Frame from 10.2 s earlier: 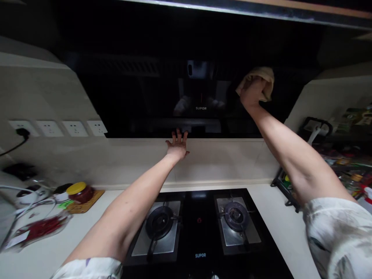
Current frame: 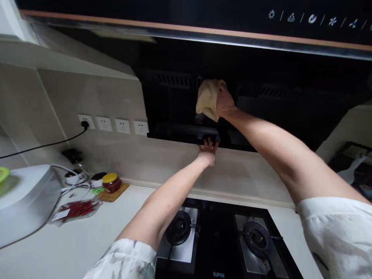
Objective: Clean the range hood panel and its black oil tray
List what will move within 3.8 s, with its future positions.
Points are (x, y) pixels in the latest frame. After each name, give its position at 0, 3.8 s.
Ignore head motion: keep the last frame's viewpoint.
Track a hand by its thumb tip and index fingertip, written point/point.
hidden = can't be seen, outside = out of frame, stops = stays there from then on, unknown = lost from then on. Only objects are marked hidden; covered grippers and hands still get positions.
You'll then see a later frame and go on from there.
beige cleaning cloth: (208, 98) (272, 187)
long black oil tray: (206, 141) (213, 167)
left hand: (214, 164)/(216, 141) (170, 163)/(170, 160)
right hand: (205, 98)/(202, 100) (280, 178)/(280, 178)

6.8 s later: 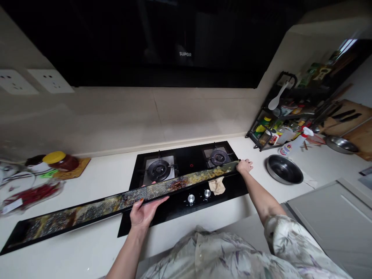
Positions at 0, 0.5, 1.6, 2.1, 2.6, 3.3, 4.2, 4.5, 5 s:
greasy yellow tray liner: (152, 191) (152, 193) (148, 193) (145, 195) (145, 195) (141, 196) (139, 199) (124, 205) (135, 203)
right hand: (240, 165)/(241, 164) (231, 167)/(231, 167) (224, 169)/(225, 169) (195, 178)/(196, 178) (222, 171)/(222, 169) (202, 175)/(200, 175) (202, 175)/(202, 176) (179, 184)/(178, 185) (201, 178)/(203, 178)

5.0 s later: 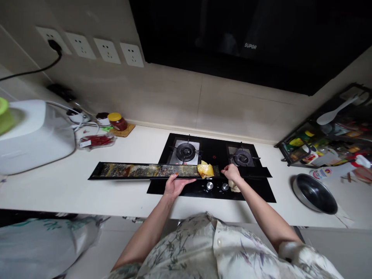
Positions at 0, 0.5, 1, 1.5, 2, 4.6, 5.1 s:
long black oil tray: (183, 172) (184, 173) (187, 174) (187, 175) (185, 173) hidden (204, 183)
greasy yellow tray liner: (166, 170) (165, 172) (156, 172) (163, 173) (166, 170) (161, 173) (197, 180)
left hand: (179, 173)/(181, 162) (180, 175)/(182, 164) (182, 176)/(184, 164) (182, 176)/(184, 164) (185, 174)/(189, 163) unknown
right hand: (222, 171)/(224, 171) (216, 171)/(214, 172) (196, 172)/(193, 173) (213, 172)/(216, 171) (226, 176)/(228, 177) (170, 173)/(169, 175) (192, 176)/(191, 178)

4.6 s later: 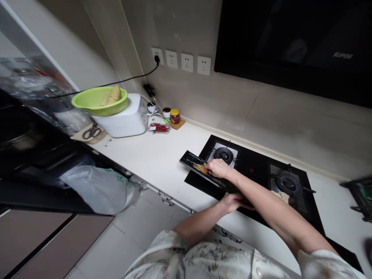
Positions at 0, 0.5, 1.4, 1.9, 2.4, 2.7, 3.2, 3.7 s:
greasy yellow tray liner: (202, 168) (234, 187) (242, 192) (250, 196) (252, 203) (258, 200) (262, 198) hidden
right hand: (210, 170)/(208, 172) (230, 180)/(228, 183) (240, 183)/(237, 182) (266, 199)/(262, 198) (239, 190)/(237, 191) (262, 199)/(258, 198) (260, 203)/(271, 203) unknown

